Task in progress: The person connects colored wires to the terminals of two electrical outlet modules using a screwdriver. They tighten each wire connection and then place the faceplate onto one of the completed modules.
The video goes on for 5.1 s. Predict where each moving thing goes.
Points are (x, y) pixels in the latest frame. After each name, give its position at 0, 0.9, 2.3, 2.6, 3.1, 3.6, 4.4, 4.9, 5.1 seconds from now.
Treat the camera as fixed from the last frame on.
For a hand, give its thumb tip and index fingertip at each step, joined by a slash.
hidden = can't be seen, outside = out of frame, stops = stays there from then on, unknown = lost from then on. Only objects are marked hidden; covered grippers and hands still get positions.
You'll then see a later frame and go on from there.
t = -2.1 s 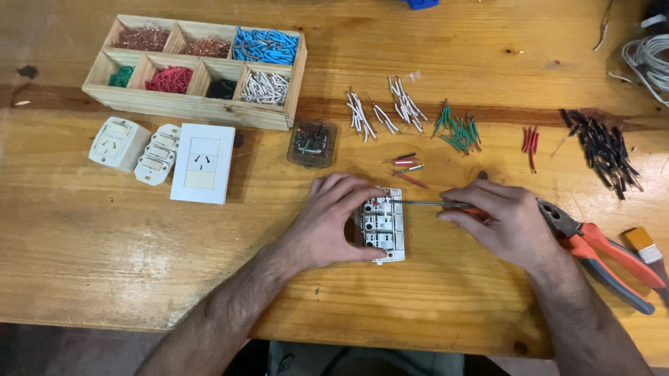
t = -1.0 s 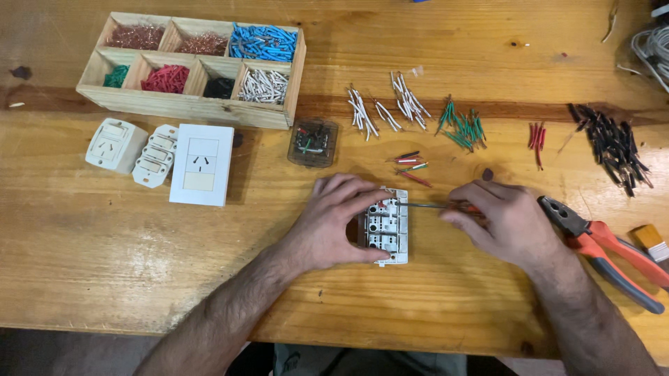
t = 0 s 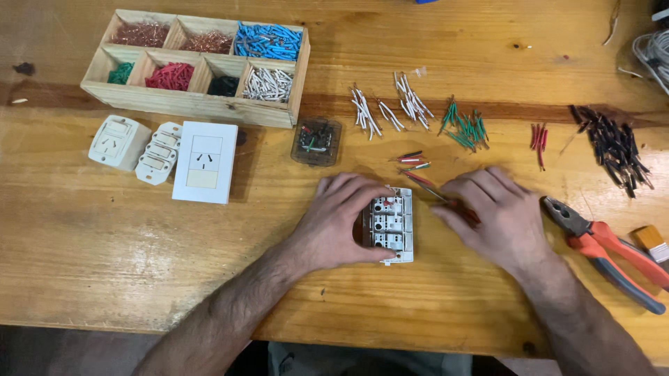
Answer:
left hand: (392, 259)/(390, 195) (391, 263)/(391, 173) (387, 230)/(393, 228) (394, 228)/(395, 223) (387, 224)/(392, 226) (392, 221)/(397, 219) (399, 230)/(406, 225) stops
right hand: (431, 206)/(446, 190) (413, 204)/(407, 210) (411, 246)/(407, 226) (413, 235)/(414, 228) (412, 234)/(412, 235) (410, 233)/(412, 230) (418, 232)/(415, 233) stops

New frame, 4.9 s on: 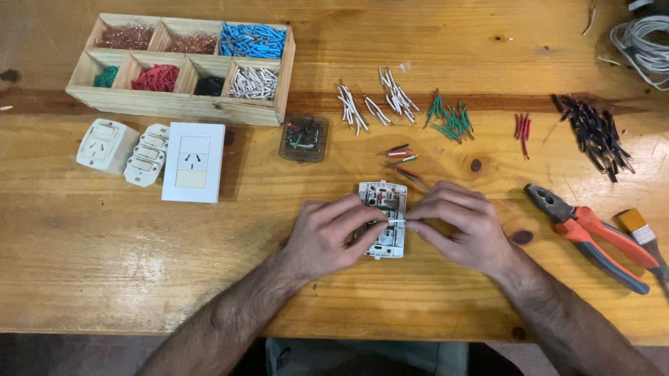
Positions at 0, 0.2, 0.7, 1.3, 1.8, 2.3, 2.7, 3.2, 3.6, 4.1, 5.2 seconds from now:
red-handled screwdriver: (420, 185) (420, 185) (420, 185) (420, 185) (436, 200) (460, 204) (437, 205) (432, 209) (432, 208) (425, 211) (419, 213)
short white wire: (396, 221) (397, 222) (415, 207) (412, 167) stops
left hand: (384, 222)/(387, 218) (384, 224)/(390, 218) (383, 220)/(389, 216) (365, 195)/(367, 189) (370, 210)/(373, 188) (370, 207)/(375, 190) (373, 207)/(374, 190) (369, 204)/(373, 195) stops
right hand: (405, 219)/(403, 219) (406, 220)/(403, 220) (425, 203)/(422, 206) (429, 157)/(430, 158) (435, 216)/(450, 196) (476, 204)/(470, 197) (453, 211)/(450, 204) (437, 213)/(446, 206) (433, 216)/(443, 206) (431, 217)/(441, 207) (423, 220)/(439, 203)

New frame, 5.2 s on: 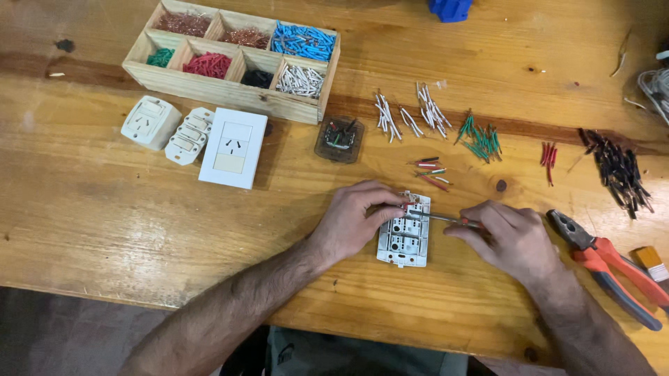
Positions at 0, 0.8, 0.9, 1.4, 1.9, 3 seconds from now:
red-handled screwdriver: (460, 220) (470, 220) (470, 219) (454, 227) (459, 231) (464, 237)
right hand: (448, 232)/(467, 217) (456, 227)/(468, 213) (455, 226)/(468, 213) (453, 241)/(458, 222) (453, 237)/(474, 238) (453, 244)/(481, 245)

